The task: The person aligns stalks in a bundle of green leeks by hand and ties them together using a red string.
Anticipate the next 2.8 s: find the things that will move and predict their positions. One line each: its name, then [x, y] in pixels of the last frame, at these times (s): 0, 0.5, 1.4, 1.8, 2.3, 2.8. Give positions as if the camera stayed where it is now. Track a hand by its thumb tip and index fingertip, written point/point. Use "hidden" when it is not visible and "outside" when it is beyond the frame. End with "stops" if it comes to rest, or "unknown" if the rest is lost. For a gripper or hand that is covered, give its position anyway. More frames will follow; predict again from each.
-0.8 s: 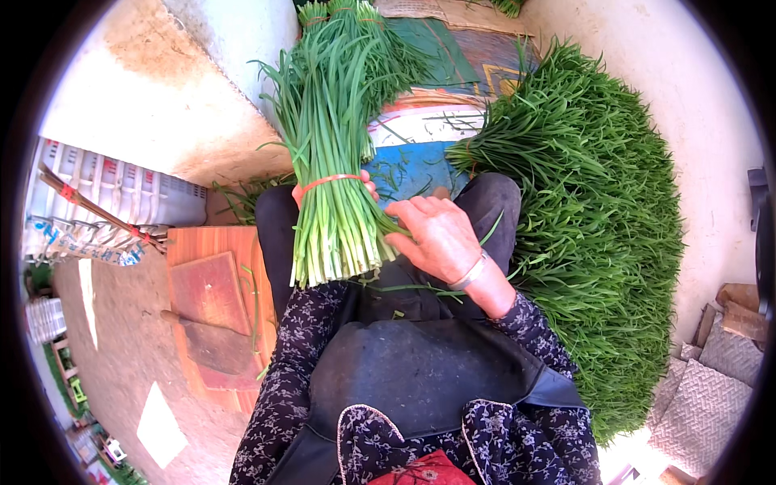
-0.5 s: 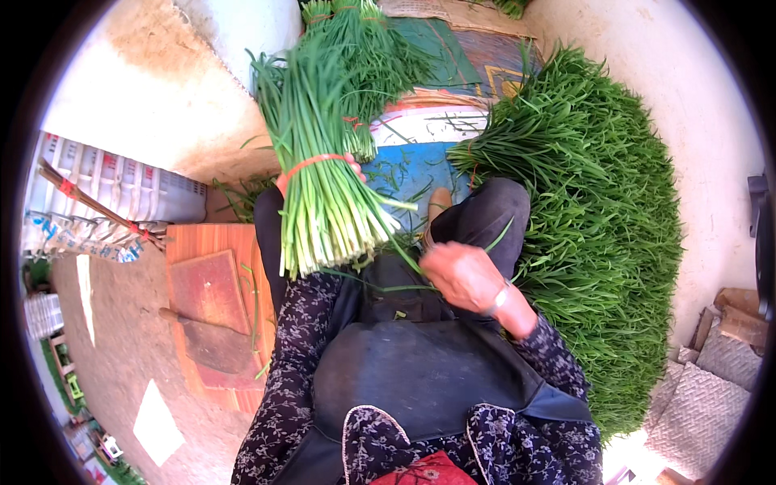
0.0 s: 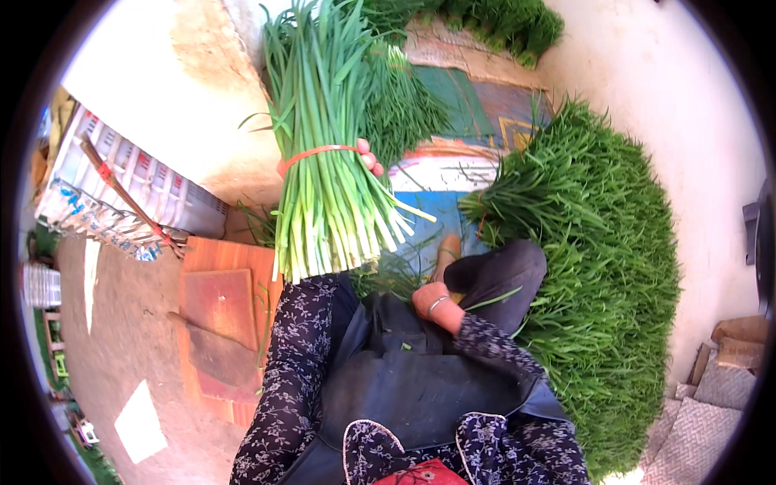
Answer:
bundle of green leeks tied with red string: [323, 145] [373, 150] [370, 195] [372, 195] [365, 181] [359, 55]
single green leek leaf: hidden hidden hidden hidden [443, 315] [421, 282]
left hand: [294, 150]/[372, 149] [373, 165]/[384, 151] [390, 211]/[378, 193] [397, 210]/[380, 193] [388, 187]/[370, 170] [334, 45]/[377, 39]
right hand: [417, 307]/[422, 304] [427, 249]/[455, 181] [436, 277]/[434, 272] [406, 292]/[411, 292] [474, 353]/[476, 351] [446, 323]/[454, 319]

